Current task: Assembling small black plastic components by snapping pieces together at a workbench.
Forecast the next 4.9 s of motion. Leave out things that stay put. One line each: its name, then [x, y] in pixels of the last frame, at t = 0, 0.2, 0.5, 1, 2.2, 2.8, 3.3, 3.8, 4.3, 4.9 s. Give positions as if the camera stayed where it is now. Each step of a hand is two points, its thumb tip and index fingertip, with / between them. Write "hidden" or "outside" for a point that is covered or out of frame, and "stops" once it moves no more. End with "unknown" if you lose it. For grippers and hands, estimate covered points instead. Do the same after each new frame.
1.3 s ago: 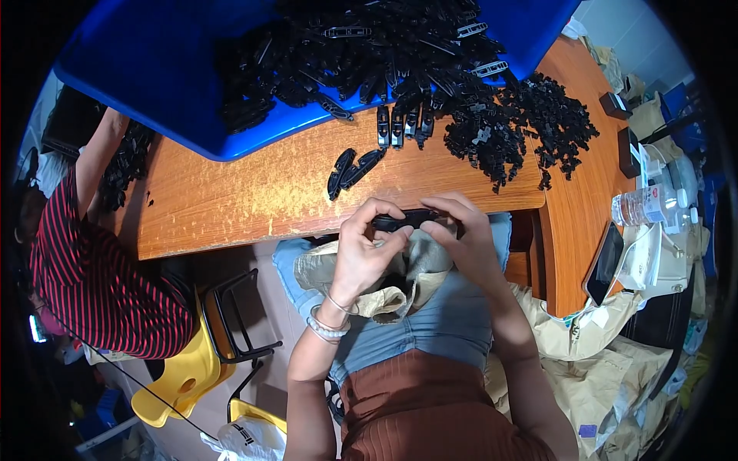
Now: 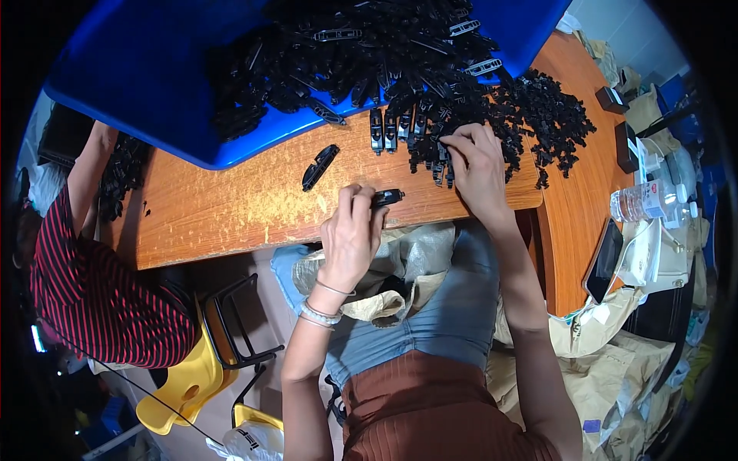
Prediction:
black oblong plastic housing: [382, 199] [379, 199] [378, 197] [352, 184] [379, 213] [395, 233] hidden hidden hidden hidden
black oblong plastic housing: [319, 167] [319, 167] [319, 167] [319, 167] [319, 167] [319, 167] [331, 171] [370, 189] [404, 193] [395, 201]
left hand: [383, 209]/[371, 190] [373, 208]/[363, 193] [371, 208]/[362, 196] [376, 196]/[336, 167] [391, 217]/[384, 201] [400, 238]/[404, 224] [328, 181]/[319, 172] [372, 208]/[365, 198] [387, 207]/[384, 185] [405, 208]/[398, 194]
right hand: [454, 147]/[447, 134] [449, 152]/[440, 140] [451, 149]/[451, 145] [401, 181]/[402, 179] [407, 206]/[401, 201] [417, 240]/[411, 222] [439, 178]/[438, 169] [441, 173]/[437, 164] [420, 194]/[419, 188] [428, 202]/[427, 197]

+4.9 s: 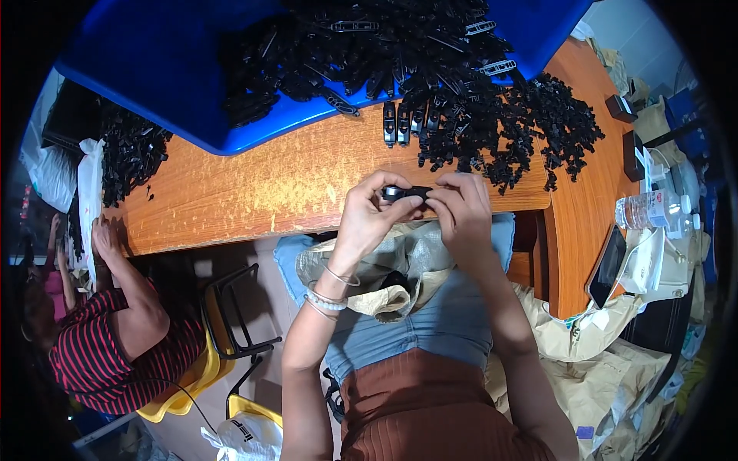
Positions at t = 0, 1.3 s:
left hand: [416, 201]/[409, 187] [364, 318]/[357, 305]
right hand: [439, 196]/[438, 191] [458, 330]/[460, 327]

